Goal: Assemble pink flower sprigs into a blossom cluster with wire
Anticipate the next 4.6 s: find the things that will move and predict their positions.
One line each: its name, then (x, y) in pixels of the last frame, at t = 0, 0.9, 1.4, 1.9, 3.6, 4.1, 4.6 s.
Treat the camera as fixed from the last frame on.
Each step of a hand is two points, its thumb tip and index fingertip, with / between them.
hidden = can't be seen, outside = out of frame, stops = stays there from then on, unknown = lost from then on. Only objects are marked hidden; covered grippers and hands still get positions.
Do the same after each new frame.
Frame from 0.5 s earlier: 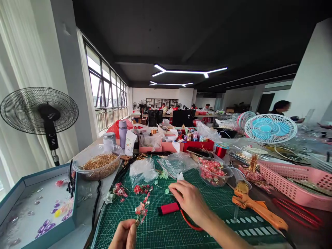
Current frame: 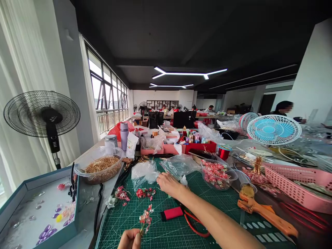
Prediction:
pink blossom sprig: hidden (161, 176) (175, 176) (189, 206) (191, 220) (180, 214) (175, 210)
green leaf sprig: (171, 200) (171, 200) (171, 200) (170, 191) (165, 193) (167, 197) (165, 195)
right hand: (156, 185)/(158, 185) (169, 173)/(168, 175) (190, 169)/(188, 172) (180, 194)/(178, 198) (177, 203)/(185, 208) (170, 239)/(173, 248) (186, 229)/(182, 239)

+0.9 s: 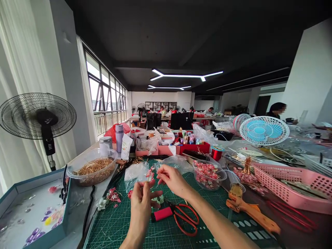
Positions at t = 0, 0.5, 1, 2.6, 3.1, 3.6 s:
pink blossom sprig: (150, 176) (164, 176) (174, 204) (176, 219) (165, 213) (161, 210)
green leaf sprig: (158, 201) (158, 201) (160, 191) (155, 193) (157, 197) (155, 195)
left hand: (149, 180)/(149, 187) (162, 177)/(159, 184) (170, 198)/(168, 207) (168, 221)/(160, 235) (162, 218)/(156, 227) (153, 220)/(152, 230)
right hand: (159, 174)/(158, 176) (175, 169)/(175, 172) (165, 193)/(164, 198) (163, 202)/(170, 206) (154, 237)/(157, 245) (170, 227)/(167, 237)

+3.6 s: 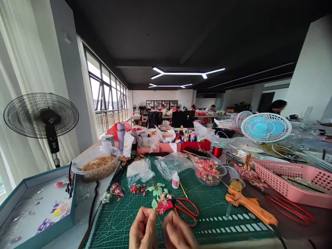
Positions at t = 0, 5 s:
right hand: (171, 219)/(168, 229) (119, 175)/(122, 175)

